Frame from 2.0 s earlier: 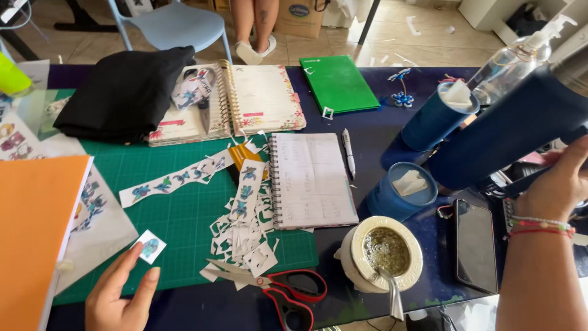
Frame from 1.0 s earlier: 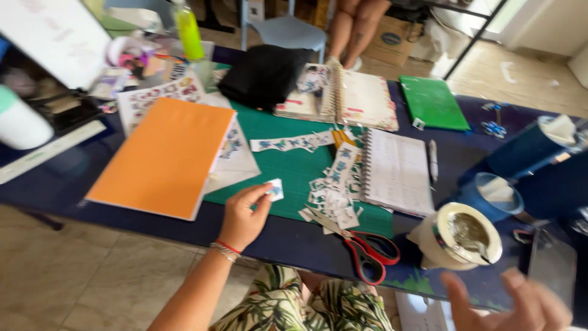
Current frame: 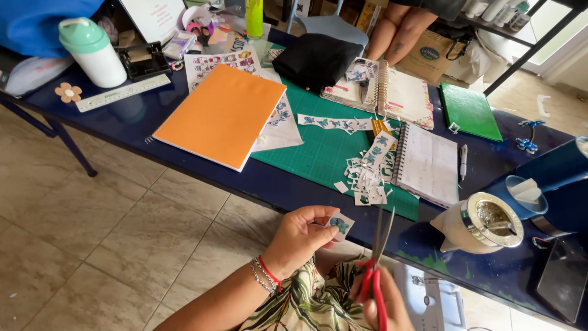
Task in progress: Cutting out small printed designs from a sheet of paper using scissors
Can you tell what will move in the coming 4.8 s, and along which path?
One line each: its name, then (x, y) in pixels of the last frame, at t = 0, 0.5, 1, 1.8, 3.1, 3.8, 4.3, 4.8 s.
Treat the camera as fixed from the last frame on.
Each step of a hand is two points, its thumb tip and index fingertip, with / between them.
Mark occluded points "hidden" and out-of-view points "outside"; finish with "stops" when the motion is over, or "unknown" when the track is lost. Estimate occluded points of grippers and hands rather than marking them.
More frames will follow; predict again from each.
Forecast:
red-handled scissors: (374, 267) (369, 291) (371, 286) (373, 287) (378, 285) (376, 283) (377, 285) (373, 288)
small square sticker with round blue design: (339, 224) (368, 250) (368, 254) (371, 258) (377, 262) (375, 251) (370, 257) (370, 254)
left hand: (336, 231)/(339, 213) (368, 254)/(365, 250) (369, 258)/(366, 256) (367, 263)/(363, 260) (376, 268)/(368, 264) (370, 258)/(367, 243) (372, 268)/(371, 255) (364, 259)/(363, 246)
right hand: (366, 301)/(354, 266) (367, 330)/(347, 284) (371, 323)/(348, 283) (376, 320)/(353, 284) (378, 316)/(358, 284) (374, 316)/(356, 284) (378, 318)/(358, 294) (373, 318)/(353, 287)

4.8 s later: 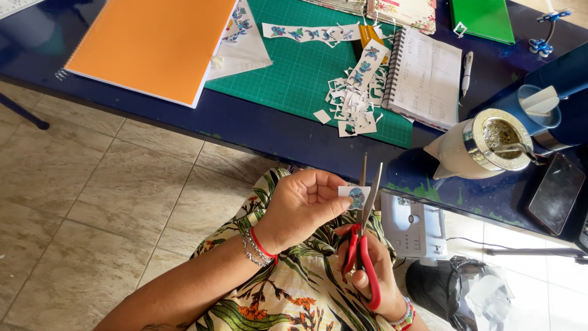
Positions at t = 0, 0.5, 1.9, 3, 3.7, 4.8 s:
small square sticker with round blue design: (355, 198) (354, 204) (354, 206) (354, 211) (352, 202) (354, 203)
left hand: (348, 204)/(347, 189) (349, 211)/(349, 203) (348, 210)/(348, 201) (354, 216)/(355, 209) (350, 214)/(348, 203) (349, 214)/(346, 199)

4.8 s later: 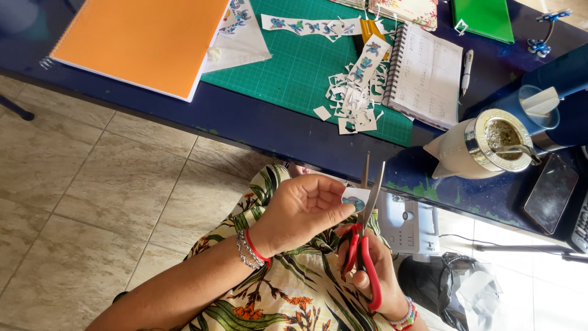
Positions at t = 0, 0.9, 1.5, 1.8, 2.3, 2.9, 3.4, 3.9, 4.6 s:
small square sticker with round blue design: (355, 200) (350, 201) (350, 206) (350, 206) (350, 209) (348, 211) (347, 210) (348, 215) (352, 213)

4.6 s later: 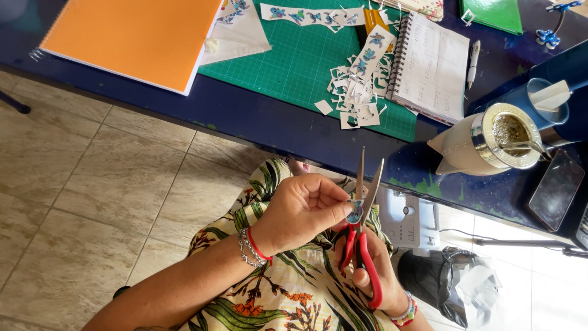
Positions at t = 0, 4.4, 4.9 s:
short paper strip of blue cartoon stickers: (372, 51) (411, 31) outside
left hand: (351, 209)/(346, 205) (388, 57)/(391, 24) (379, 26)/outside

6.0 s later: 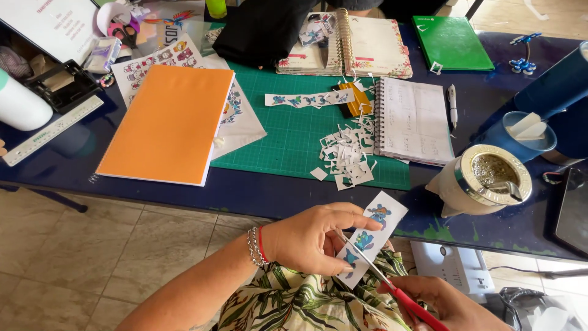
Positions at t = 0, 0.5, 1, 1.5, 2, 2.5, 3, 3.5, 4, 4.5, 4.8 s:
red-handled scissors: (390, 285) (391, 290) (381, 290) (377, 282) (374, 282) (386, 241) (374, 256) (368, 283) (379, 302) (385, 302) (385, 302)
short paper strip of blue cartoon stickers: (370, 237) (371, 243) (370, 252) (368, 249) (365, 243) (345, 164) (314, 136) stops
small square sticker with blue long-eared character: hidden hidden hidden hidden hidden (341, 195) (314, 168) (358, 234) (367, 253) (379, 273) (379, 274)
left hand: (346, 268)/(380, 231) (349, 273)/(381, 232) (349, 276)/(380, 241) (349, 273)/(378, 238) (346, 270)/(373, 230) (339, 192)/(348, 158) (313, 170)/(314, 151) (355, 236)/(355, 215) (365, 253)/(363, 240) (375, 274)/(364, 259) (375, 277)/(364, 261)
right hand: (400, 322)/(378, 286) (401, 323)/(385, 294) (402, 326)/(380, 288) (396, 308)/(374, 318) (395, 313)/(362, 306) (387, 275)/(371, 256) (360, 285)/(355, 266) (362, 322)/(345, 274) outside/(353, 287) outside/(361, 292) outside/(360, 305)

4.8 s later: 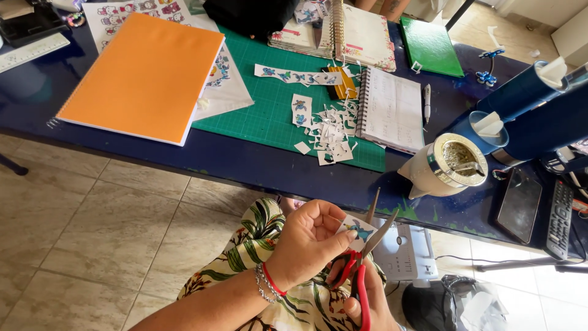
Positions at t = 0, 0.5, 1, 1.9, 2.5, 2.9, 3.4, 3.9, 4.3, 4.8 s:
small square sticker with blue long-eared character: (357, 233) (354, 232) (358, 234) (368, 242) (361, 235) (358, 240) (353, 229) (354, 223) (354, 220) (354, 227)
left hand: (353, 235)/(345, 221) (352, 235)/(342, 223) (354, 238)/(345, 226) (365, 248)/(353, 237) (358, 237)/(351, 228) (365, 251)/(360, 244) (354, 239)/(350, 229) (352, 234)/(347, 225) (350, 228)/(342, 219) (351, 237)/(345, 229)
right hand: (351, 302)/(334, 264) (348, 300)/(334, 267) (351, 298)/(334, 265) (357, 298)/(344, 275) (356, 297)/(343, 256) (361, 302)/(346, 270) (360, 300)/(341, 262) (355, 302)/(337, 261) stops

